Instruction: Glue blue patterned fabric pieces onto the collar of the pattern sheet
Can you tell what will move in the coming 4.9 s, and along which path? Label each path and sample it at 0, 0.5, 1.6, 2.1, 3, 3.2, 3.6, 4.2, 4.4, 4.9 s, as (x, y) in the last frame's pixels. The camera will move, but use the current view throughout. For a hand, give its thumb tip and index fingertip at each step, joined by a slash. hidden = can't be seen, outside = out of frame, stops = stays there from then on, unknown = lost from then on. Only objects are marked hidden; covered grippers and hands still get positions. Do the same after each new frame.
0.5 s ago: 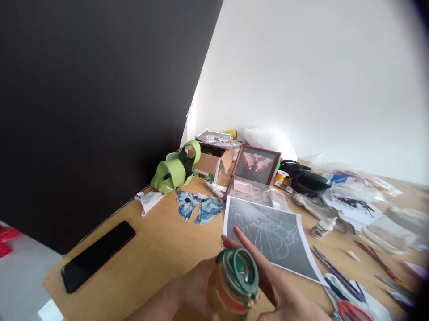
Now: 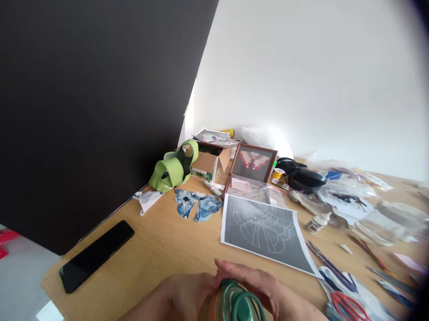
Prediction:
bottle with green lid and orange band: (233, 307) (226, 299) (198, 172) (195, 171) (193, 174) stops
black smartphone: (97, 256) (97, 256) (97, 256) (97, 256) (104, 249) (103, 249) (139, 267) (163, 258) (167, 256) (171, 254)
right hand: outside/(225, 263) outside/(231, 242) (191, 170)/(202, 162) (189, 168)/(204, 160) (186, 258)/(188, 251) (163, 274)/(167, 266) (153, 263)/(165, 237) (172, 257)/(172, 240) (177, 257)/(175, 238) (192, 250)/(177, 240)

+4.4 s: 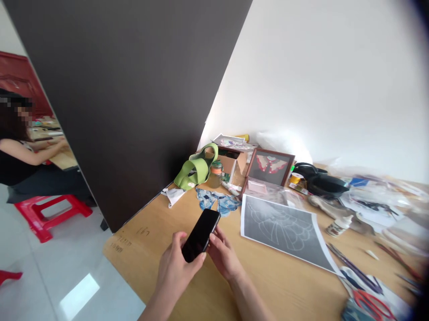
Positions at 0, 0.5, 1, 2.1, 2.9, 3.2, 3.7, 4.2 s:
black smartphone: (200, 236) (202, 236) (205, 237) (205, 237) (193, 236) (174, 231) (152, 223) (150, 222)
left hand: (200, 252)/(188, 237) (200, 252)/(188, 236) (201, 253)/(189, 232) (198, 254)/(188, 231) (187, 249)/(177, 233) (172, 243)/(159, 230) (151, 234)/(138, 226) (149, 233)/(138, 224)
right hand: (211, 234)/(206, 223) (221, 231)/(208, 224) (234, 223)/(208, 222) (231, 223)/(207, 222) (232, 223)/(213, 219) (234, 223)/(217, 219) (232, 223)/(216, 222) (230, 223)/(215, 223)

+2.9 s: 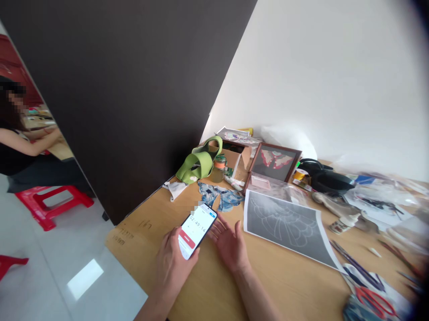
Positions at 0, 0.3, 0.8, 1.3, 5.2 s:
black smartphone: (196, 231) (177, 226) (154, 216) stops
left hand: (190, 244)/(180, 227) (175, 237)/(162, 224) (153, 228)/(140, 220) (151, 226)/(140, 217) unknown

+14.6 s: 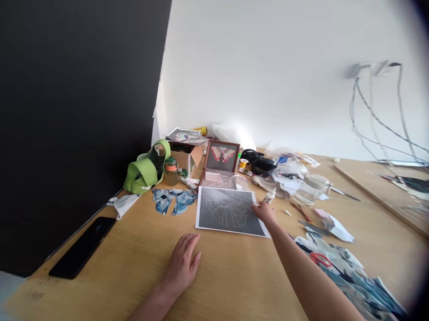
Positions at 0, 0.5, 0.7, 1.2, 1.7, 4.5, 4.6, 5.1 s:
dark pattern sheet with white outlines: (229, 211) (237, 222) (242, 230) (233, 262) (223, 267) (217, 270) stops
left hand: (196, 252)/(201, 236) (195, 252)/(201, 235) (192, 250)/(196, 235) (194, 254)/(201, 246) (186, 283)/(196, 269) unknown

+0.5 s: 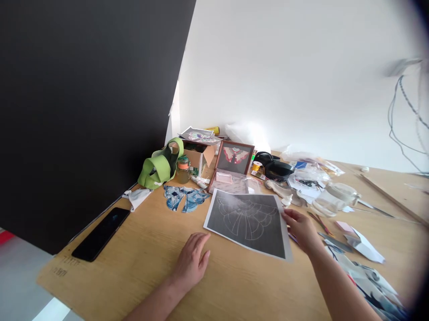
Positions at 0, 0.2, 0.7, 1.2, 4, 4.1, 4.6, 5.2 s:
dark pattern sheet with white outlines: (250, 226) (256, 234) (244, 267) (233, 270) (226, 272) stops
left hand: (205, 251)/(212, 235) (202, 249)/(208, 234) (204, 253)/(211, 246) (195, 280)/(205, 268) unknown

